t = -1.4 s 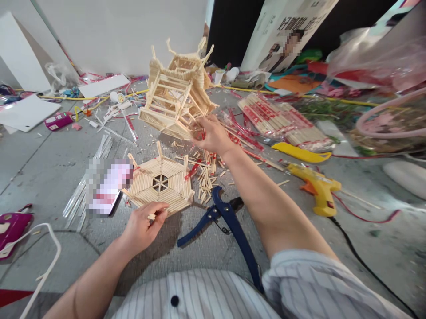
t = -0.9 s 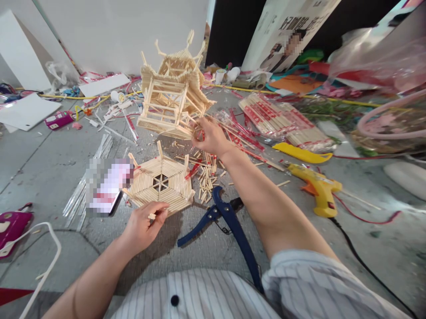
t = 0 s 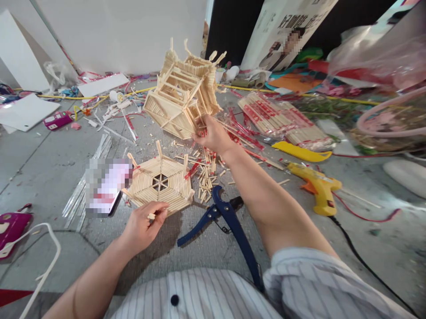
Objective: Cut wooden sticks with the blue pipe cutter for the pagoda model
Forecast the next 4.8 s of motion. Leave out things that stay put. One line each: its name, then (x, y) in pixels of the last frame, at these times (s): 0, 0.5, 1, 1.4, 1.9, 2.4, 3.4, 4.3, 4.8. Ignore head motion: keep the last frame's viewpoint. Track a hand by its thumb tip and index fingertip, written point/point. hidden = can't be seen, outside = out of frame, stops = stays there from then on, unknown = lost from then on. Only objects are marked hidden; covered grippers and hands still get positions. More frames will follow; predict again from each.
wooden stick pagoda model: (184, 91) (184, 91) (178, 92) (171, 92) (178, 92) (171, 93) (169, 93) (184, 92) (185, 93)
right hand: (192, 137)/(195, 127) (194, 137)/(197, 127) (192, 139)/(192, 129) (190, 141)/(188, 132) (191, 140)/(191, 131) (190, 141)/(188, 132) (188, 144)/(185, 133) (191, 137)/(193, 129) (192, 136)/(196, 128)

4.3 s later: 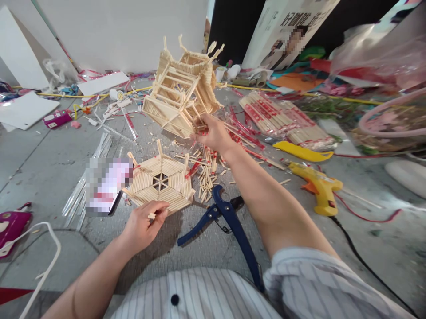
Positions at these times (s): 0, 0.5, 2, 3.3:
wooden stick pagoda model: (184, 90) (186, 91) (174, 102) (171, 105)
right hand: (191, 136)/(194, 128) (192, 135)/(196, 127) (194, 144)/(187, 138) (187, 148)/(186, 141)

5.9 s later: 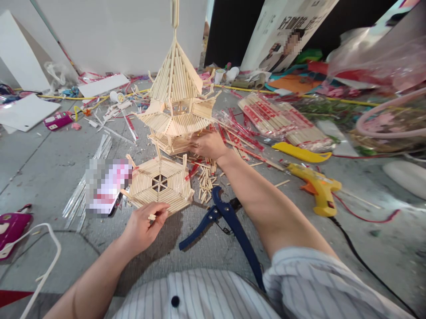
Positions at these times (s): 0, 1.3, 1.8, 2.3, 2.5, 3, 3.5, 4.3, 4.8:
wooden stick pagoda model: hidden (177, 104) (177, 104) (177, 104) (177, 104) (177, 99) (179, 88) (187, 85) (199, 81)
left hand: (163, 212)/(168, 209) (163, 212)/(167, 209) (163, 212)/(168, 209) (163, 213)/(167, 210) (163, 212)/(167, 209) (164, 213)/(168, 210) (163, 212)/(168, 210) (164, 212)/(167, 209) (158, 223)/(169, 213)

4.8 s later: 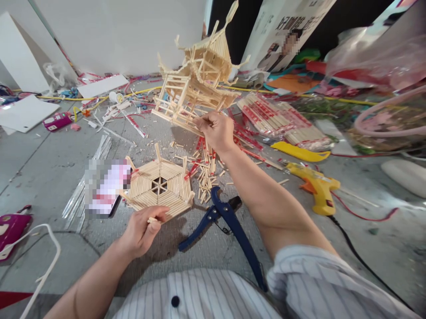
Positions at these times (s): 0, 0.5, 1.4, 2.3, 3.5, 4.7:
wooden stick pagoda model: (198, 82) (194, 83) (186, 89) (174, 107) (177, 117) (177, 117)
blue pipe cutter: (222, 212) (222, 212) (222, 212) (222, 212) (217, 204) (213, 218)
left hand: (158, 223)/(169, 213) (165, 220)/(170, 214) (166, 216)/(170, 215) (160, 208)/(165, 198) (158, 211)/(164, 198) (179, 201)/(181, 192)
right hand: (196, 116)/(199, 125) (193, 121)/(197, 129) (189, 132)/(191, 135) (197, 145)/(196, 143) (237, 204)/(235, 198) (196, 189)/(187, 180)

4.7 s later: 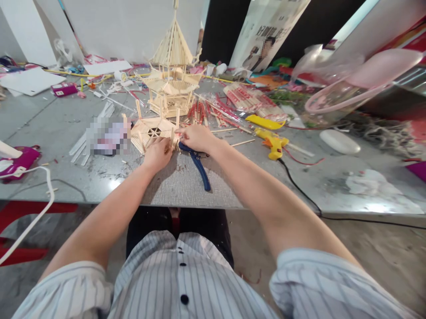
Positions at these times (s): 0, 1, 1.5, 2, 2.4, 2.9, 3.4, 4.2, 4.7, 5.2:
thin wooden stick: hidden (192, 124) (215, 131) (219, 130) (220, 130) hidden hidden hidden hidden hidden
short wooden stick: hidden hidden hidden hidden hidden (212, 111) (180, 105) (176, 103) stops
left hand: (169, 149)/(171, 145) (173, 143)/(170, 147) (170, 146)/(169, 150) (171, 147)/(170, 151) (172, 146)/(170, 150) (171, 146)/(169, 150) stops
right hand: (184, 139)/(177, 137) (200, 126)/(198, 126) (221, 129)/(216, 126) (229, 131)/(226, 129) (230, 125)/(227, 123) (211, 118)/(210, 119) (184, 101)/(179, 102) (181, 99)/(178, 100) stops

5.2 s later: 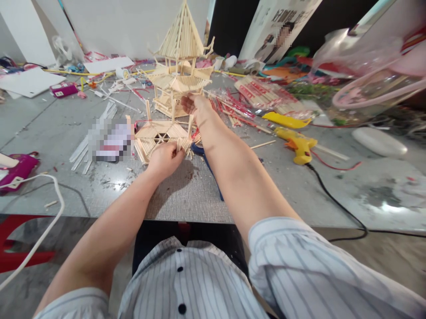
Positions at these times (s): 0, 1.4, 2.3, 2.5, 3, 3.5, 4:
short wooden stick: (182, 99) (185, 143) stops

